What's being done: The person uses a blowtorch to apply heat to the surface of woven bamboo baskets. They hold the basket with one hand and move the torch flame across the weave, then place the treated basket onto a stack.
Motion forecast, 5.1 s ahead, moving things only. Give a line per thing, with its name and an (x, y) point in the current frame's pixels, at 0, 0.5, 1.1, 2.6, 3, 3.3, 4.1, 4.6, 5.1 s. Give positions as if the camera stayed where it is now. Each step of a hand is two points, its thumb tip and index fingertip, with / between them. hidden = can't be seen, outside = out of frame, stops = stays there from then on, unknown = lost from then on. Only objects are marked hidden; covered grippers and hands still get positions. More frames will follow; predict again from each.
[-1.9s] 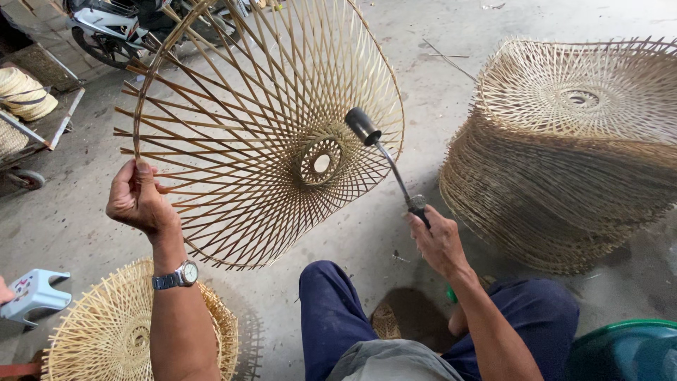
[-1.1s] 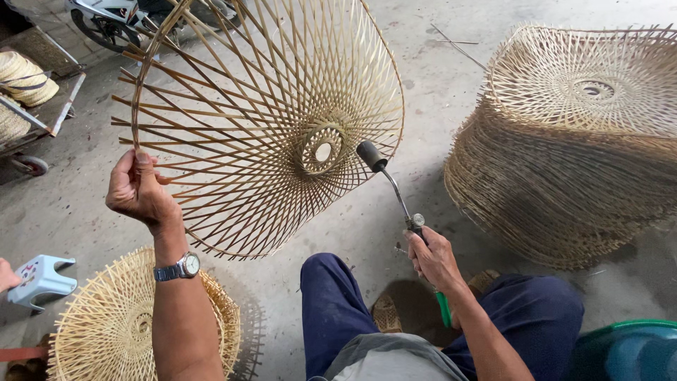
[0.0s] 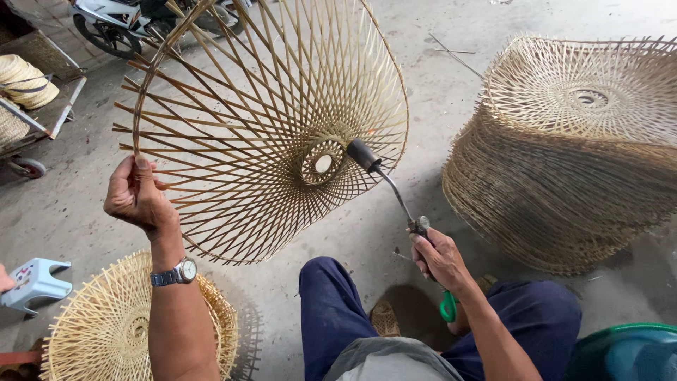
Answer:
woven bamboo basket: (292, 135) (289, 142) (288, 146) (334, 129) (349, 119) (358, 119) (369, 116) (357, 114) (351, 96)
blowtorch with green hose: (398, 195) (426, 182) (424, 163) (383, 173) (373, 178) (381, 174) (390, 184) (376, 202) (364, 222)
left hand: (140, 157)/(139, 152) (141, 163)/(138, 157) (145, 165)/(143, 160) (227, 147)/(226, 142) (243, 142)/(242, 136) (257, 144)/(256, 139) (275, 145)/(271, 138) (261, 141)/(258, 134) (236, 113)/(232, 105)
right hand: (415, 234)/(409, 238) (434, 216)/(434, 230) (437, 193)/(443, 213) (395, 219)/(400, 235) (388, 229)/(393, 244) (391, 226)/(394, 240) (396, 235)/(400, 248) (393, 253)/(395, 266) (389, 267)/(394, 282)

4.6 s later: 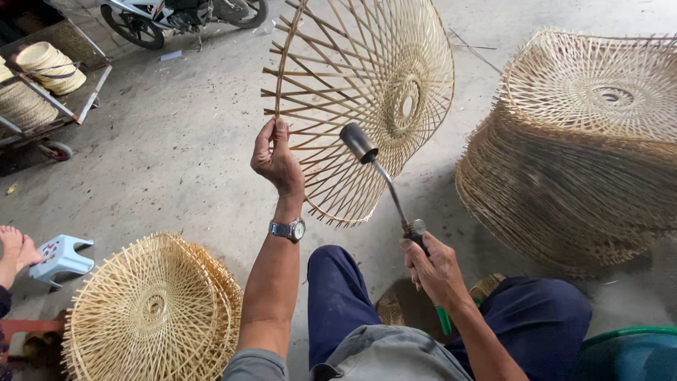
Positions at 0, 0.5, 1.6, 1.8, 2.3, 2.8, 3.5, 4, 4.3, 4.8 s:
woven bamboo basket: (377, 102) (371, 83) (357, 69) (348, 70) (323, 67) (303, 69) (296, 63) (308, 67) (309, 70) (320, 79)
blowtorch with green hose: (392, 190) (378, 211) (390, 225) (400, 215) (401, 210) (402, 214) (417, 192) (418, 192) (426, 182) (406, 187)
left hand: (280, 125)/(278, 118) (257, 96)/(253, 88) (190, 45)/(190, 37) (176, 41)/(175, 34) (152, 35)/(151, 30) (108, 18)/(111, 13) (81, 27)/(82, 27) (104, 35)/(108, 36) (111, 41)/(112, 40) (141, 49)/(141, 47)
right hand: (408, 243)/(408, 256) (402, 257)/(406, 272) (416, 271)/(415, 276) (421, 265)/(420, 274) (422, 253)/(424, 268) (422, 248)/(424, 262) (430, 221)/(434, 238) (432, 227)/(434, 244) (437, 216)/(438, 232) (422, 227)/(420, 239)

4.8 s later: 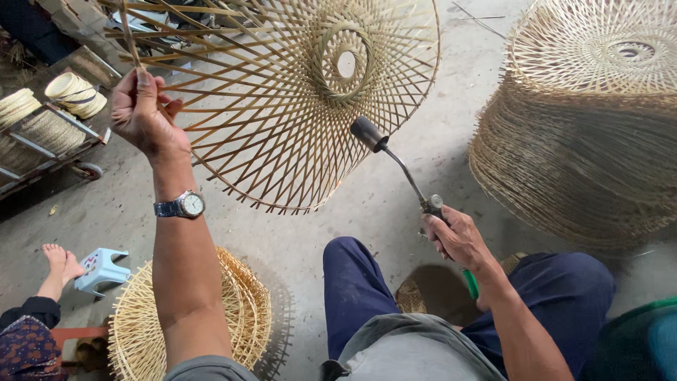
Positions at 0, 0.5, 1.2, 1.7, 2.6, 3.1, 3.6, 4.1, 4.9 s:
woven bamboo basket: (312, 79) (331, 91) (345, 101) (353, 142) (383, 192) (369, 211) (370, 230) (363, 245) (393, 190)
blowtorch with green hose: (409, 178) (404, 192) (417, 168) (543, 134) (480, 155) (414, 170) (394, 189) (433, 198) (504, 195)
left hand: (141, 73)/(142, 71) (189, 80)/(190, 77) (219, 89)/(219, 85) (323, 110)/(324, 110) (354, 158)/(356, 154) (345, 217)/(341, 209) (366, 247)/(351, 238) (348, 263)/(324, 249) (371, 144)/(379, 139)
right hand: (429, 216)/(429, 229) (425, 229)/(423, 236) (434, 208)/(438, 225) (503, 195)/(508, 190) (475, 201)/(483, 199) (418, 216)/(430, 218) (399, 235)/(407, 237) (437, 248)/(441, 240) (489, 241)/(490, 237)

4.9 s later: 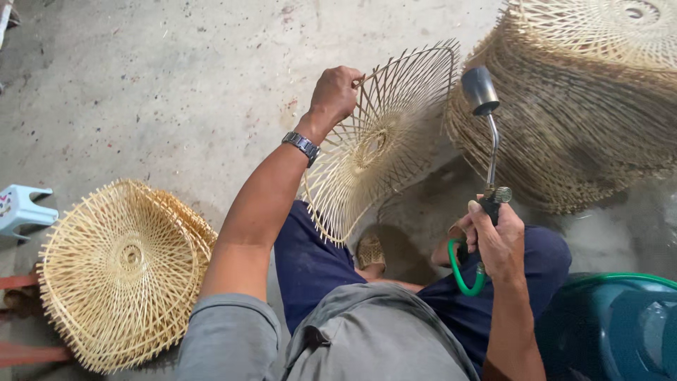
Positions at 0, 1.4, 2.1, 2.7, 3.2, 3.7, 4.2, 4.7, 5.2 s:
woven bamboo basket: (372, 143) (355, 95) (339, 80) (330, 75) (312, 68) (303, 58) (298, 57) (292, 55) (289, 46)
blowtorch with green hose: (494, 157) (445, 110) (414, 66) (447, 55) (500, 46) (513, 70) (523, 106) (507, 128) (503, 120)
left hand: (352, 88)/(362, 83) outside outside outside outside outside outside outside outside
right hand: (473, 204)/(473, 199) (447, 170)/(439, 169) (420, 131)/(422, 148) (445, 122)/(443, 132) (483, 112)/(482, 132) (497, 128)/(498, 149) (506, 157)/(501, 177) (493, 174)/(489, 189) (488, 167)/(486, 184)

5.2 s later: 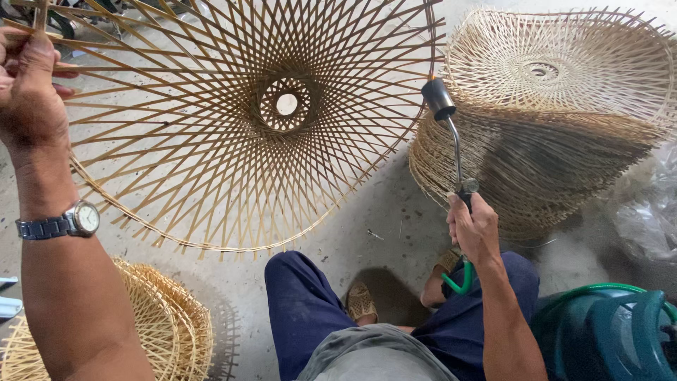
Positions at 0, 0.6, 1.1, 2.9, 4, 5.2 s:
woven bamboo basket: (270, 106) (277, 107) (283, 110) (278, 96) (304, 95) (305, 105)
blowtorch with green hose: (458, 153) (438, 142) (443, 138) (392, 193) (380, 169) (415, 147)
left hand: (39, 55)/(48, 51) (59, 48)/(66, 47) (70, 48)/(78, 49) (35, 48)/(56, 45) (89, 36)/(97, 34) (101, 43)/(107, 43)
right hand: (452, 194)/(454, 210) (433, 183)/(438, 202) (439, 182)/(439, 197) (408, 226)/(412, 241) (393, 207)/(396, 216) (418, 191)/(416, 202)

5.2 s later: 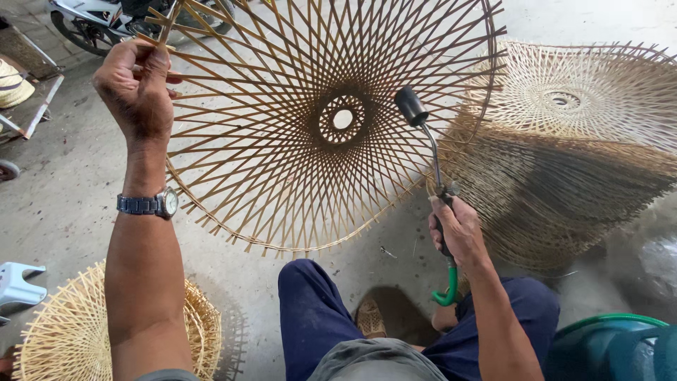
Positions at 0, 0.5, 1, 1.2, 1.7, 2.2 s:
woven bamboo basket: (333, 112) (341, 112) (346, 108) (343, 108) (344, 109) (370, 98)
blowtorch with green hose: (435, 159) (405, 127) (403, 131) (381, 171) (390, 146) (351, 184)
left hand: (161, 46)/(165, 47) (186, 32)/(189, 40) (194, 30)/(197, 35) (191, 28)/(196, 35) (195, 22)/(197, 28) (223, 13)/(226, 10)
right hand: (435, 201)/(432, 213) (412, 179)/(414, 195) (407, 186)/(403, 193) (395, 210)/(398, 225) (393, 199)/(395, 214) (369, 228)/(372, 241)

